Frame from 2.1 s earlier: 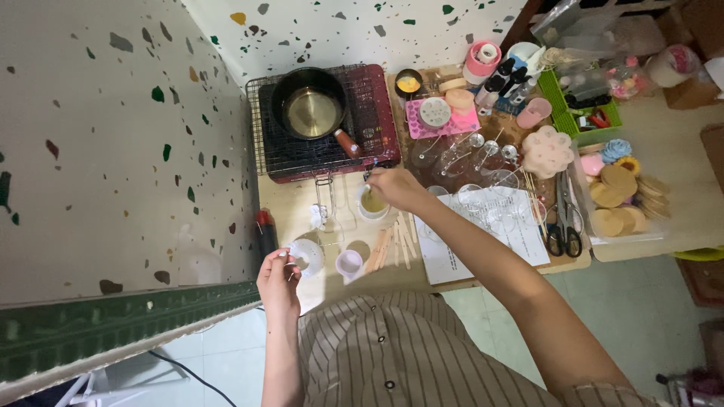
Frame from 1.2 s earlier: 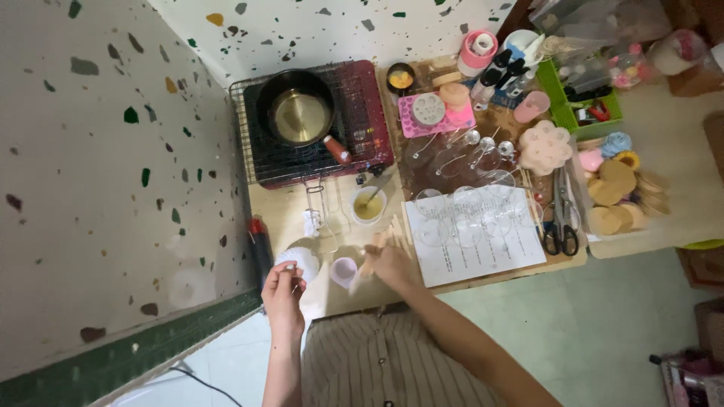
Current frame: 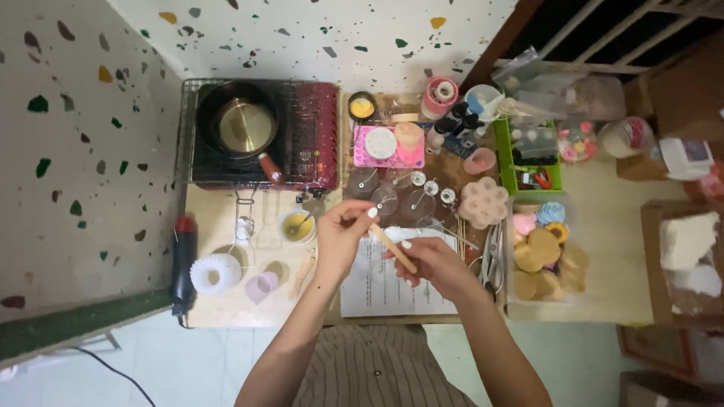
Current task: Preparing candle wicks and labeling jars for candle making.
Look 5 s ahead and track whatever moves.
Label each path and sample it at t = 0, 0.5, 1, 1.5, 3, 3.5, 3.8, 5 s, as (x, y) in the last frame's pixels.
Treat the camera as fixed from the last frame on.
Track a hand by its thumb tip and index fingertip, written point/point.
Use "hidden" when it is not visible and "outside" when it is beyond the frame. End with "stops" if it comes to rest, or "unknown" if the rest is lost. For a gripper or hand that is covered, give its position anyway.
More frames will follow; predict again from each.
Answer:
wooden wick-holder stick: (393, 249) (393, 189) (367, 182) (367, 181) (364, 188) (367, 187) (367, 186) (361, 192)
left hand: (372, 214)/(373, 207) (371, 179)/(365, 163) (370, 191)/(366, 181) (368, 189)/(367, 182) (361, 195)/(356, 192) (363, 186)/(362, 181) (363, 186)/(361, 181) (301, 300)/(293, 296)
right hand: (406, 246)/(391, 256) (418, 196)/(408, 195) (384, 188)/(379, 184) (384, 187)/(381, 182) (379, 190)/(376, 187) (373, 191)/(374, 186) (375, 186)/(377, 181) (434, 220)/(434, 215)

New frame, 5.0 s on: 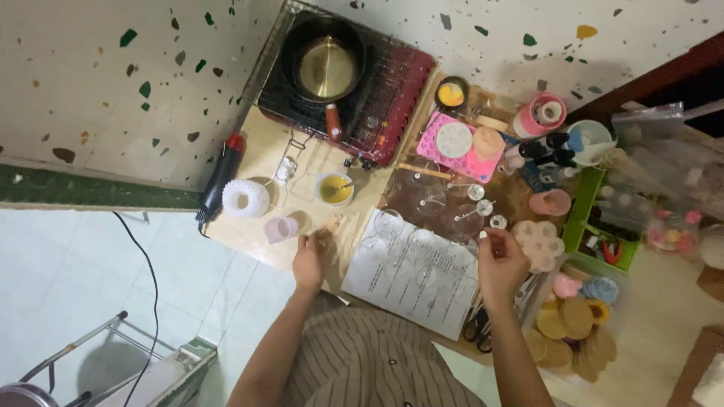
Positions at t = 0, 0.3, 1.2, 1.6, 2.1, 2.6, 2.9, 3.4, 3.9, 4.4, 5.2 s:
wooden wick-holder stick: hidden hidden (430, 246) (467, 208) (434, 204) (431, 206) (433, 206) (425, 203) (422, 201) (429, 206) (435, 202)
left hand: (322, 244)/(318, 236) (326, 237)/(321, 231) (421, 242)/(426, 234) (426, 223)/(429, 215) (433, 216)/(438, 207) (432, 214)/(436, 208) (432, 215)/(435, 211) (419, 211)/(419, 201) (404, 209)/(404, 196) (322, 247)/(317, 237) (318, 249)/(322, 245)
right hand: (484, 236)/(486, 231) (474, 245)/(476, 237) (445, 263)/(434, 264) (477, 239)/(475, 230) (446, 220)/(445, 214) (445, 219)/(444, 215) (446, 219)/(445, 214) (439, 215)/(441, 211) (435, 213)/(439, 209) (445, 223)/(445, 221) (435, 259)/(434, 251)

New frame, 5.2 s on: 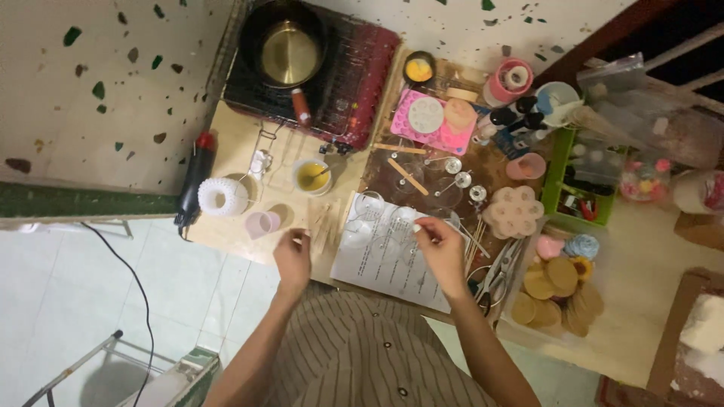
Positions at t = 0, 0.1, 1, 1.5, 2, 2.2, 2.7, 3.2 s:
wooden wick-holder stick: hidden hidden (493, 185) (472, 176) (465, 176) (461, 178) (445, 191) (474, 185)
left hand: (303, 239)/(306, 234) (342, 247)/(348, 242) (454, 183)/(460, 168) (460, 185)/(465, 180) (460, 186)/(464, 183) (455, 188)/(458, 182) (433, 184)/(432, 177) (484, 251)/(498, 213)
right hand: (418, 230)/(416, 222) (409, 238)/(405, 230) (490, 195)/(488, 187) (476, 187)/(478, 177) (470, 189)/(472, 180) (467, 193)/(468, 184) (450, 203)/(450, 193) (517, 236)/(493, 228)

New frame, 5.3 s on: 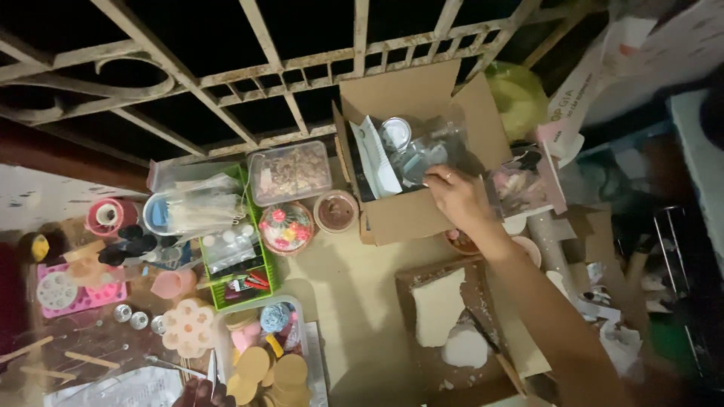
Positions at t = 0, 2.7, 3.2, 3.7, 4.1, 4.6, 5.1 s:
folded white paper: (376, 156) (376, 156) (430, 132) (413, 134) (405, 125) stops
glass jar with silver lid: (396, 132) (396, 132) (396, 132) (396, 132) (396, 132) (393, 148) (393, 141)
right hand: (433, 183)/(429, 179) (409, 160)/(411, 152) (451, 141)/(456, 137) (427, 185)/(403, 176) (408, 164)/(413, 159) (407, 172)/(404, 154) (400, 152)/(409, 146)

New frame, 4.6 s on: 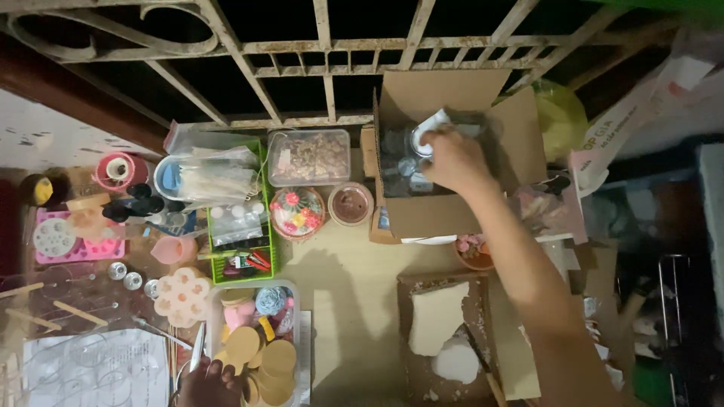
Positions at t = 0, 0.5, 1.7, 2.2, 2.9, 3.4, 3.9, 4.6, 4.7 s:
open cardboard box: (450, 156) (450, 156) (450, 156) (450, 156) (450, 156) (447, 151) (455, 171) stops
folded white paper: (437, 124) (437, 124) (437, 124) (437, 124) (437, 124) (491, 157) (505, 174) (497, 148) (497, 148)
small clear glass jar: hidden hidden hidden hidden (461, 120) (503, 143) stops
white Matcha label: hidden hidden hidden hidden (460, 122) (505, 143) stops
right hand: (426, 165)/(426, 146) (421, 143)/(432, 139) (422, 165)/(426, 127) (436, 170)/(420, 160) (471, 142)/(481, 143) (510, 135)/(502, 138) (521, 181)/(515, 180) (467, 203)/(467, 187) (460, 206)/(450, 195)

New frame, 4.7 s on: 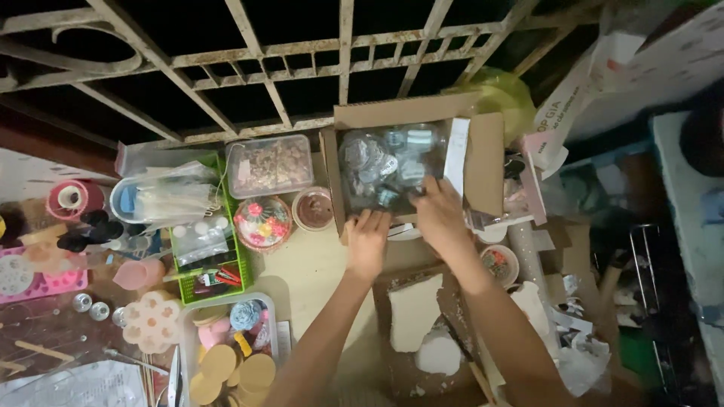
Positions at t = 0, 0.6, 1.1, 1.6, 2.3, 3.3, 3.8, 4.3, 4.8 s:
open cardboard box: (409, 167) (411, 163) (413, 163) (412, 161) (398, 155) stops
small clear glass jar: (414, 171) (426, 176) (429, 160) (412, 184) (289, 377) outside outside outside outside
white Matcha label: (413, 170) hidden hidden (406, 182) (295, 373) outside outside outside outside
left hand: (384, 230)/(387, 218) (386, 228)/(390, 219) (384, 229)/(387, 218) (388, 229)/(386, 213) (266, 364)/(292, 339) outside outside outside outside
right hand: (424, 203)/(414, 193) (436, 174)/(439, 158) (415, 162)/(424, 160) (437, 191)/(434, 176) outside outside outside outside outside

